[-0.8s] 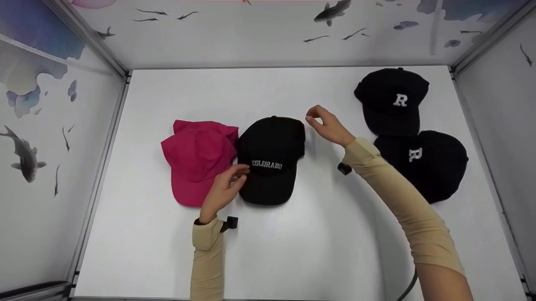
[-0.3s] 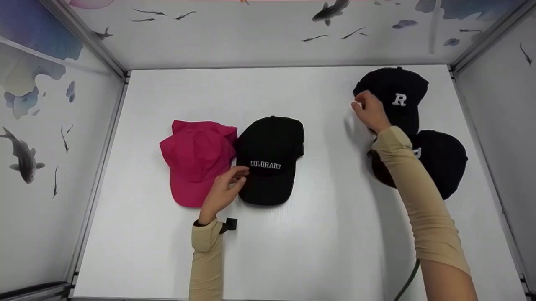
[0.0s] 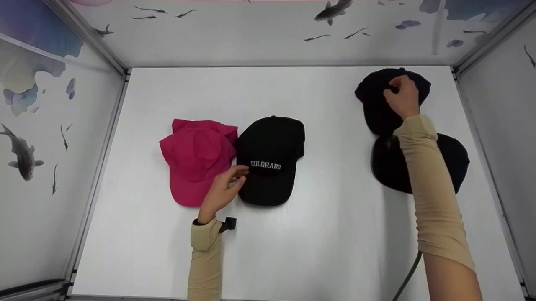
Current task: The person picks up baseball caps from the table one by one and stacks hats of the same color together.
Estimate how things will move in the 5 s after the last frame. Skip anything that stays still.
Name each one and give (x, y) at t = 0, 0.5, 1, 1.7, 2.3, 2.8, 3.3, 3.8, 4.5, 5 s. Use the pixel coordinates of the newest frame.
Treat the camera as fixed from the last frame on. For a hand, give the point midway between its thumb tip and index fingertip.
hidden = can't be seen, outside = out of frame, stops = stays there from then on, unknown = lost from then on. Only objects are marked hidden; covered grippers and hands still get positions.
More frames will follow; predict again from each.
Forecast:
dark baseball cap with white R: (387, 100) (387, 100) (368, 109) (367, 113) (355, 118) (340, 153) (346, 167) (346, 165) (344, 159) (344, 158)
right hand: (391, 89) (401, 83) (375, 87) (371, 92) (364, 99) (348, 135) (345, 144) (343, 138) (347, 135) (355, 128)

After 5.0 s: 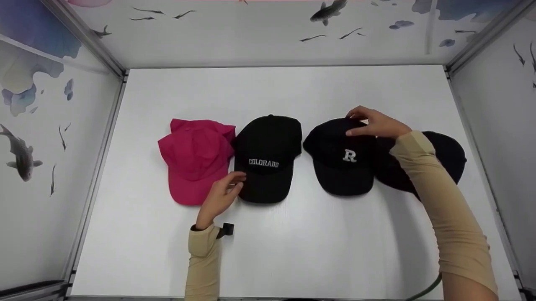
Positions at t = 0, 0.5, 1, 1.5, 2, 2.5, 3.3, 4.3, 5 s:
dark baseball cap with white R: (438, 160) (438, 160) (438, 160) (438, 160) (413, 160) (418, 149) (389, 128) (344, 167) (335, 166)
left hand: (249, 180) (246, 178) (242, 167) (240, 165) (241, 164) (241, 165) (241, 168) stops
right hand: (351, 126) (381, 124) (418, 127) (458, 139) (457, 152) (467, 136) (459, 125) (391, 153) (349, 137)

